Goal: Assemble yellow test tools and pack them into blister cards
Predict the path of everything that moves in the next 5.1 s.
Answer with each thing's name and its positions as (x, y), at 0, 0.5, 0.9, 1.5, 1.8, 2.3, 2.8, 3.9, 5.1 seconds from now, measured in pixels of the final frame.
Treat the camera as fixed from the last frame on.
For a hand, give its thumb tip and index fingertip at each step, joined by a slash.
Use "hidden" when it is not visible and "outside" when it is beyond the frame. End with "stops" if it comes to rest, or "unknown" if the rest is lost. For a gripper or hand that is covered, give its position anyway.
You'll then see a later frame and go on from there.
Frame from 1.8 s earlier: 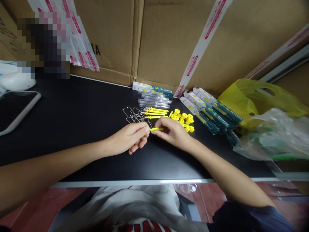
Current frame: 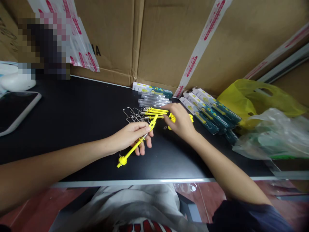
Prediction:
yellow plunger rod with spring and hook: (139, 142) (138, 142) (138, 142) (138, 142) (138, 142) (139, 136) (142, 131) (152, 124) (172, 109)
clear plastic tube: hidden hidden hidden (176, 85) (170, 94) (168, 104) (166, 107) (171, 100) (193, 89)
left hand: (154, 128)/(150, 136) (154, 128)/(150, 135) (152, 128)/(150, 135) (152, 127)/(150, 135) (152, 129)/(150, 136) (149, 122)/(147, 131) (144, 127)/(146, 121) (154, 126)/(152, 119) (154, 129)/(151, 134)
right hand: (165, 115)/(161, 110) (167, 109)/(165, 107) (167, 110)/(165, 107) (166, 105)/(165, 102) (164, 109)/(161, 106) (155, 121)/(155, 116) (154, 123)/(154, 117) (158, 121)/(156, 114) (179, 104)/(177, 99)

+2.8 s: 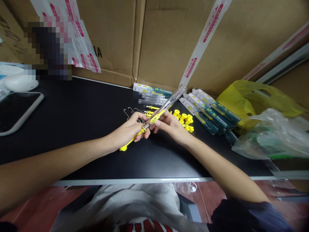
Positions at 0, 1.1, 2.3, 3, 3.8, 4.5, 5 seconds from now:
yellow plunger rod with spring and hook: (142, 131) (153, 124) (172, 109) (174, 105) (178, 108) (181, 110) (182, 111)
clear plastic tube: (167, 107) (171, 100) (192, 89) (181, 98) (178, 108) (180, 110) (180, 112)
left hand: (145, 127)/(147, 121) (155, 125)/(153, 119) (155, 129)/(152, 134) (155, 129)/(152, 134) stops
right hand: (154, 123)/(155, 117) (158, 121)/(157, 114) (179, 104)/(177, 99) (169, 114)/(167, 108) (164, 118)/(162, 117) (163, 121)/(165, 117) (163, 124)/(163, 120)

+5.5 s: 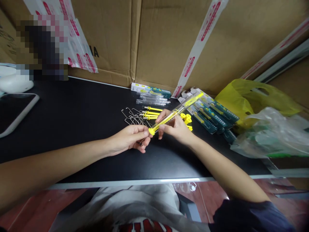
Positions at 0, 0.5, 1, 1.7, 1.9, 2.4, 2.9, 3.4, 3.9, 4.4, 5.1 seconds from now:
yellow plunger rod with spring and hook: (175, 114) (172, 116) (169, 124) (155, 109) (153, 108) (146, 106) (144, 102) (146, 104) (146, 105) (148, 107) (147, 105)
clear plastic tube: (175, 114) (172, 116) (169, 124) (155, 109) (153, 108) (147, 105) (144, 102) (147, 104) (147, 104) (149, 107) (147, 104)
small metal spring: (164, 128) (164, 128) (164, 128) (164, 128) (164, 128) (164, 128) (171, 109) (177, 103) (176, 103) (173, 105) hidden
left hand: (155, 132)/(149, 138) (150, 124)/(142, 134) (149, 126)/(142, 135) (136, 106)/(129, 116) (132, 106)/(127, 114) (125, 103)/(122, 110) (125, 102)/(121, 110) (126, 103)/(122, 111) (127, 104)/(123, 111) stops
right hand: (157, 128)/(158, 122) (152, 128)/(154, 121) (148, 134)/(151, 125) (174, 114)/(173, 114) (171, 120)/(169, 120) (166, 128)/(164, 127) (169, 112)/(173, 110) (176, 104)/(180, 103) (175, 104)/(179, 103) (171, 107)/(175, 105) (175, 106)/(175, 99)

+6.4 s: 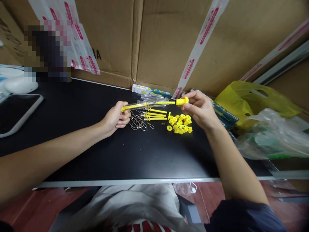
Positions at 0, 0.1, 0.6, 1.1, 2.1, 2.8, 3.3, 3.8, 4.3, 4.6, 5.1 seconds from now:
yellow plunger rod with spring and hook: (147, 104) (147, 105) (148, 107) (148, 108) (148, 110) (149, 110) (148, 110) (147, 105) (147, 107) stops
clear plastic tube: (147, 104) (147, 105) (149, 107) (149, 108) (149, 109) (150, 110) (149, 110) (147, 105) stops
yellow tube end cap: (182, 102) (181, 103) (177, 105) (174, 107) (172, 109) (172, 110) (171, 109) (169, 103) (170, 106) stops
small yellow adjusting nut: hidden hidden hidden hidden hidden hidden hidden hidden (171, 121) (171, 120) (177, 106)
right hand: (183, 105)/(184, 99) (182, 106)/(183, 100) (177, 110)/(179, 103) (175, 113)/(177, 105) (173, 115)/(173, 106) (172, 112)/(174, 115) (171, 116)/(173, 113) (175, 109)/(174, 111) (172, 121)/(172, 120) (172, 120)/(172, 120) (176, 108)/(180, 105)

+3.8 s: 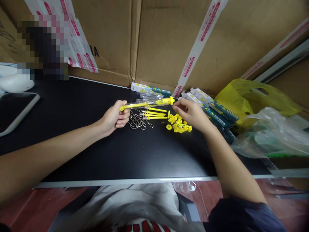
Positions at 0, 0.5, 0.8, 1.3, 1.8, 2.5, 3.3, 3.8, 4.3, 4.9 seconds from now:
yellow tube end cap: (168, 101) (169, 104) (169, 104) (168, 105) (169, 106) (170, 109) (170, 108) (169, 106) (170, 109) (169, 106)
small yellow adjusting nut: hidden (171, 120) (171, 119) (177, 104) (176, 106) (177, 109) (176, 108) (176, 106) (176, 108) (176, 105)
right hand: (174, 108)/(174, 109) (172, 120)/(171, 119) (172, 119)/(172, 119) (176, 106)/(180, 103) (175, 108)/(179, 105) (176, 104)/(175, 104) (175, 103)/(178, 113) (177, 103)/(176, 105) (175, 103)/(178, 115) (175, 105)/(176, 106)

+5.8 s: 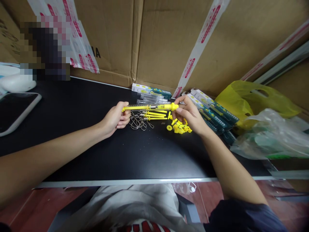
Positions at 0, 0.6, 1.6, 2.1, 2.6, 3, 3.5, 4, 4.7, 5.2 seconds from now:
yellow tube end cap: (170, 107) (171, 111) (171, 113) (170, 108) (171, 109) (170, 108) stops
small yellow adjusting nut: (177, 107) (178, 111) (178, 113) (176, 108) (178, 109) (177, 107) stops
left hand: (128, 104)/(125, 112) (130, 106)/(126, 115) (130, 106)/(126, 115) (128, 105)/(126, 114) (129, 105)/(126, 114) (129, 105)/(125, 113) (129, 104)/(125, 113) (131, 103)/(132, 114) (133, 102)/(134, 112) (132, 102)/(134, 113)
right hand: (175, 107)/(176, 106) (177, 103)/(179, 122) (177, 104)/(179, 123) (176, 106)/(177, 112) (179, 103)/(177, 118) (175, 108)/(176, 111) (173, 110)/(172, 105) (172, 109)/(171, 106) (173, 108)/(172, 103) (175, 105)/(174, 107)

